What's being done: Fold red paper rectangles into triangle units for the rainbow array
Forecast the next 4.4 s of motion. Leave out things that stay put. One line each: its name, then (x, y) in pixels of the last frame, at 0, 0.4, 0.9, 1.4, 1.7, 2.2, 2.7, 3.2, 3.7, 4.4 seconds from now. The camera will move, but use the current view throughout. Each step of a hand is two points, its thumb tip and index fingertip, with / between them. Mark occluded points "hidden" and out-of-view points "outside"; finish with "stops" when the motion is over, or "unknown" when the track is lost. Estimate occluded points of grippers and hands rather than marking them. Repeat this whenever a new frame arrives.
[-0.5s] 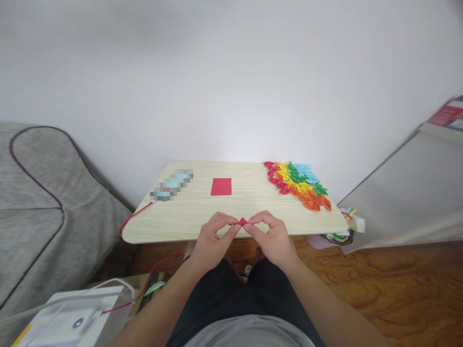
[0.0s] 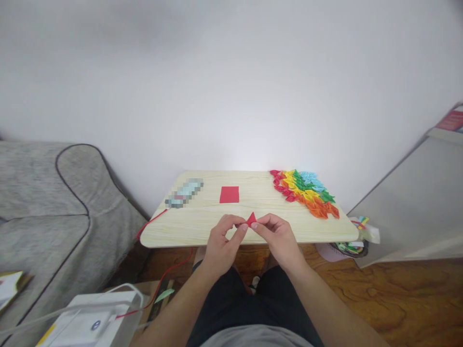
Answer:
folded red paper unit: (251, 220) (246, 187) (240, 151) (241, 146) (245, 143) (250, 140) (246, 144) (247, 148) (246, 148) (245, 139)
left hand: (247, 225)/(248, 226) (243, 186)/(243, 191) (237, 148)/(239, 155) (237, 142)/(237, 148) (241, 135)/(241, 142) (248, 141)/(247, 138) (244, 141)/(245, 142) (245, 145)/(247, 149) (245, 144)/(246, 149) (241, 135)/(241, 135)
right hand: (252, 223)/(254, 225) (250, 185)/(248, 193) (244, 148)/(241, 151) (244, 144)/(244, 137) (247, 141)/(247, 141) (251, 139)/(251, 143) (249, 143)/(249, 145) (249, 147)/(247, 148) (250, 147)/(249, 148) (248, 147)/(247, 138)

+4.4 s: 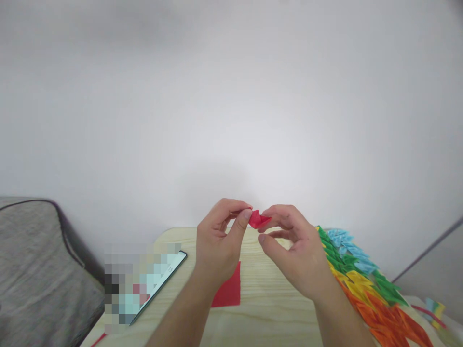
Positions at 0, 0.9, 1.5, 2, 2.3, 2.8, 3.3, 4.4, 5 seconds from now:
folded red paper unit: (258, 220) (258, 220) (261, 223) (261, 224) (262, 224) (262, 222) (263, 222) (263, 304) (270, 344)
left hand: (250, 213)/(251, 211) (250, 215)/(250, 212) (258, 227)/(256, 221) (258, 226)/(257, 225) (259, 225)/(258, 226) (258, 223)/(256, 222) (259, 225)/(257, 221) (249, 311)/(251, 302) outside/(260, 341)
right hand: (263, 234)/(262, 218) (265, 228)/(260, 229) (265, 228)/(268, 228) (264, 228)/(263, 226) (265, 227)/(265, 229) (266, 227)/(266, 232) (268, 228)/(269, 237) (284, 322)/(282, 300) outside

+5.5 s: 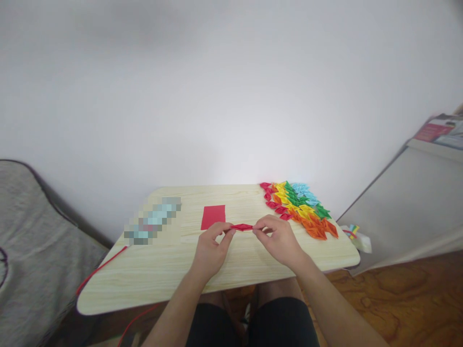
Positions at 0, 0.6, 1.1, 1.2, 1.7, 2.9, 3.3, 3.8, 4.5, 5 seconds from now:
folded red paper unit: (242, 227) (248, 230) (255, 241) (265, 239) (299, 224) (292, 231) (291, 231) (288, 228) (291, 219) (293, 222)
left hand: (235, 231)/(237, 229) (240, 233)/(242, 231) (246, 243)/(248, 243) (241, 241)/(243, 241) (221, 223)/(218, 215) (219, 221)/(221, 221) stops
right hand: (257, 230)/(254, 233) (263, 231)/(259, 233) (271, 243)/(268, 244) (279, 242)/(277, 243) (308, 231)/(305, 230) (302, 228)/(298, 229) (297, 231)/(293, 229) (293, 225)/(290, 226) (298, 220)/(297, 222) (299, 219)/(296, 222)

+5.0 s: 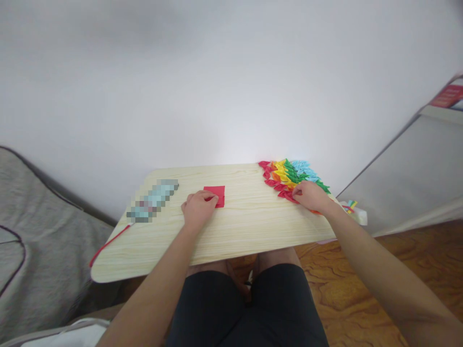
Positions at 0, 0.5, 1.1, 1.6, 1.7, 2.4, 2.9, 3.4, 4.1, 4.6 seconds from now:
red paper sheet: (214, 197) (214, 197) (214, 197) (214, 197) (214, 197) (214, 197) (214, 197) (213, 198) (212, 193) (225, 218)
left hand: (216, 197)/(217, 198) (214, 196)/(216, 198) (214, 199)/(216, 199) (213, 197)/(215, 199) (213, 197)/(215, 198) (215, 198)/(216, 198) (216, 204)/(216, 201) (213, 202)/(216, 200) (206, 195)/(209, 195) (226, 228)/(231, 227)
right hand: (297, 195)/(294, 198) (276, 193)/(274, 194) (227, 200)/(225, 196) (226, 200)/(224, 195) (226, 199)/(224, 195) (223, 202)/(222, 197) (227, 198)/(222, 197) (223, 201)/(222, 203) (220, 192)/(218, 189) (238, 224)/(234, 225)

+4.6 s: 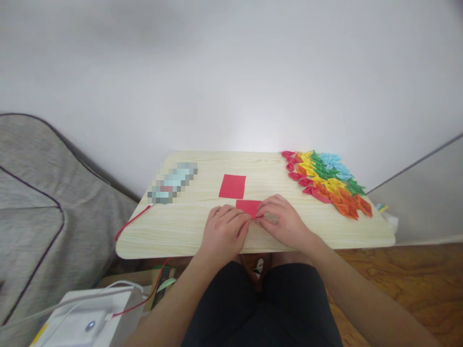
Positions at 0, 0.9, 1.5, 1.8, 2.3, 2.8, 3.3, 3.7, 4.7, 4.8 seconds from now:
red paper sheet: (248, 210) (255, 219) (256, 212) (256, 211) (255, 212) (256, 211) (257, 213) (258, 215) (266, 229) (267, 225)
left hand: (248, 222)/(253, 221) (248, 232)/(243, 211) (252, 241)/(259, 221) (253, 240)/(259, 221) (253, 241)/(258, 221) (254, 238)/(258, 220) (254, 238)/(258, 221) (251, 242)/(258, 225) (255, 224)/(256, 230) (257, 222)/(256, 232)
right hand: (261, 219)/(257, 219) (265, 216)/(264, 217) (266, 213)/(264, 214) (266, 213)/(265, 214) (265, 212)/(264, 213) (266, 212)/(265, 205) (258, 252)/(259, 224) (259, 253)/(260, 226) (267, 225)/(268, 230) (268, 221)/(269, 226)

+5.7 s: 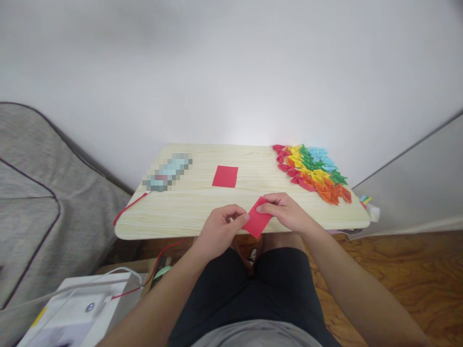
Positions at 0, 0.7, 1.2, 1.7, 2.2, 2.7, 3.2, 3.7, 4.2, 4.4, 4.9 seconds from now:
red paper sheet: (258, 217) (254, 207) (254, 213) (262, 235) (267, 222) (268, 232) (268, 233) (263, 237) (255, 228) (254, 224) (256, 212)
left hand: (250, 216)/(249, 222) (250, 206)/(247, 208) (249, 212)/(245, 207) (249, 224)/(252, 222) (264, 234)/(259, 231) (262, 231)/(260, 232) (260, 231)/(261, 234) (256, 231)/(256, 238) (249, 222)/(247, 229) (248, 219)/(246, 222) (247, 218)/(249, 205)
right hand: (257, 208)/(259, 211) (256, 207)/(256, 203) (260, 211)/(261, 207) (275, 223)/(267, 222) (275, 222)/(279, 207) (272, 225)/(270, 217) (272, 226)/(271, 221) (269, 226)/(268, 223) (262, 231)/(259, 232) (261, 229)/(257, 229) (264, 222)/(258, 221)

